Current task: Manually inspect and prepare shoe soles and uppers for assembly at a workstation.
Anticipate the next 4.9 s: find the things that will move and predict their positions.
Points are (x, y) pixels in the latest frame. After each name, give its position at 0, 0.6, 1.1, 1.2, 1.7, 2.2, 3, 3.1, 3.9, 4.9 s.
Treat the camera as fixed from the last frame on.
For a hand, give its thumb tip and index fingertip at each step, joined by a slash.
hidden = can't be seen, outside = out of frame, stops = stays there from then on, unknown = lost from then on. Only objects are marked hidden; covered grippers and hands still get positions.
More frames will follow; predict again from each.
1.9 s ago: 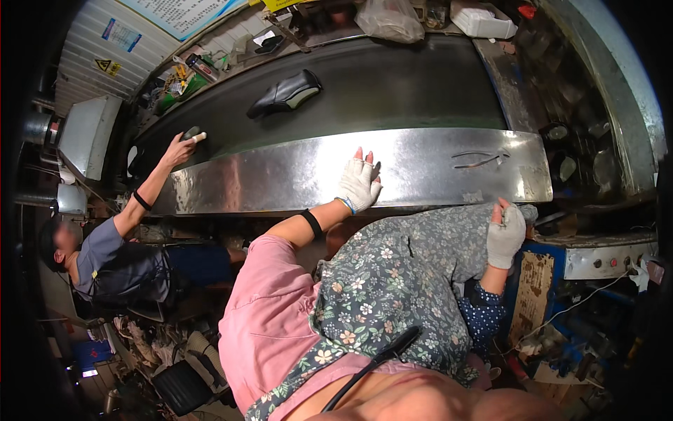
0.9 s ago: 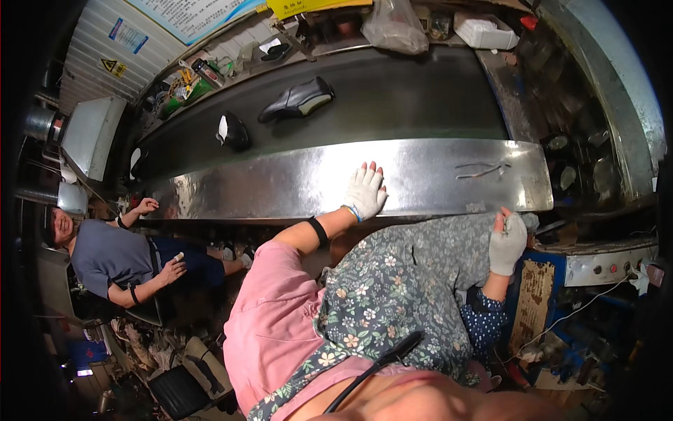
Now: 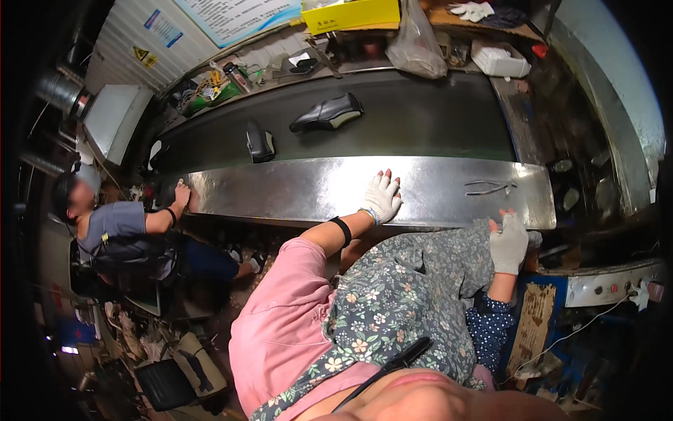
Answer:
black shoe with grey-green panel and white insole: (329, 114) (329, 114) (329, 114) (329, 114) (329, 114) (329, 114) (329, 114) (329, 114) (329, 114) (368, 118)
left hand: (398, 197)/(396, 179) (399, 193)/(396, 177) (399, 195)/(395, 181) (400, 199)/(397, 184) (326, 181)/(322, 177) (299, 183)/(304, 179) (320, 177)/(318, 171) (322, 176)/(320, 170) (366, 202)/(364, 194) (330, 140)/(311, 128)
right hand: (497, 221)/(505, 214) (502, 227)/(506, 224) (503, 228)/(506, 226) (504, 229)/(507, 227) (534, 214)/(530, 210) (503, 193)/(500, 193) (496, 199)/(496, 193) (496, 200)/(495, 195) (497, 198)/(496, 195) (506, 240)/(509, 236)

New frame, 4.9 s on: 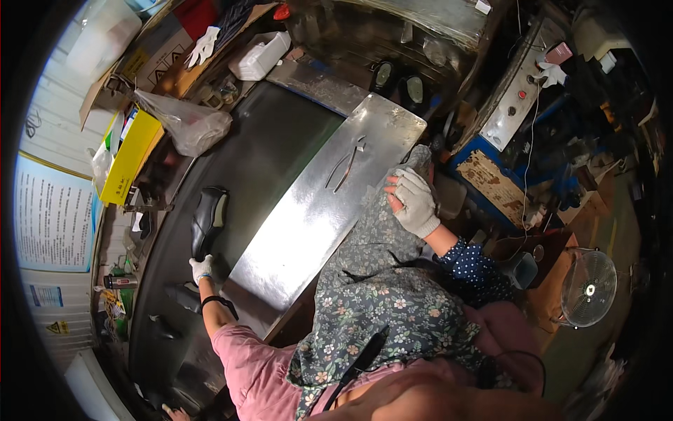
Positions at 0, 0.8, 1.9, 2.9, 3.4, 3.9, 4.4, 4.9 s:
black shoe with grey-green panel and white insole: (208, 222) (211, 224) (265, 274) (406, 272) (428, 265) (419, 245) (410, 251) (390, 236)
left hand: (211, 256)/(193, 260) (225, 249)/(210, 250) (292, 279)/(267, 275) (377, 214)/(379, 194) (383, 189)/(401, 193) (389, 199)/(389, 175) (391, 202)/(387, 183) (371, 201)/(362, 194)
right hand: (392, 197)/(390, 191) (400, 110)/(417, 90) (373, 137)/(382, 107) (410, 227)/(409, 209) (407, 232)/(406, 212) (425, 214)/(419, 211) (403, 231)/(410, 217) (385, 236)/(408, 202)

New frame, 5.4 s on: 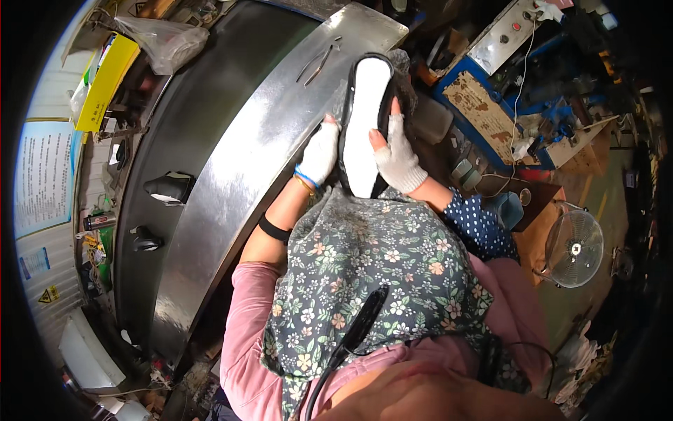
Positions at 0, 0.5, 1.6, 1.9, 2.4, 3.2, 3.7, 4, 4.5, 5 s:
black shoe with grey-green panel and white insole: (367, 125) (370, 135) (432, 135) (402, 170) outside outside stops
black shoe with grey-green panel and white insole: (169, 188) (169, 188) (169, 188) (169, 188) (169, 188) (169, 188) (182, 185) (179, 154) (202, 131) (378, 139)
left hand: (334, 116)/(337, 119) (387, 82)/(393, 79) (445, 220)/(468, 173) (315, 99)/(305, 88) (314, 109)/(302, 96) (315, 115)/(303, 98) (174, 182)/(168, 202) (193, 142)/(185, 135) (193, 151)/(174, 150) (357, 136)/(338, 102)
right hand: (369, 137)/(395, 103) (416, 79)/(399, 72) (471, 119)/(439, 103) (477, 165)/(443, 164) outside outside (450, 159)/(448, 156) (428, 170)/(428, 165) (427, 132)/(422, 132) (387, 60)/(391, 56)

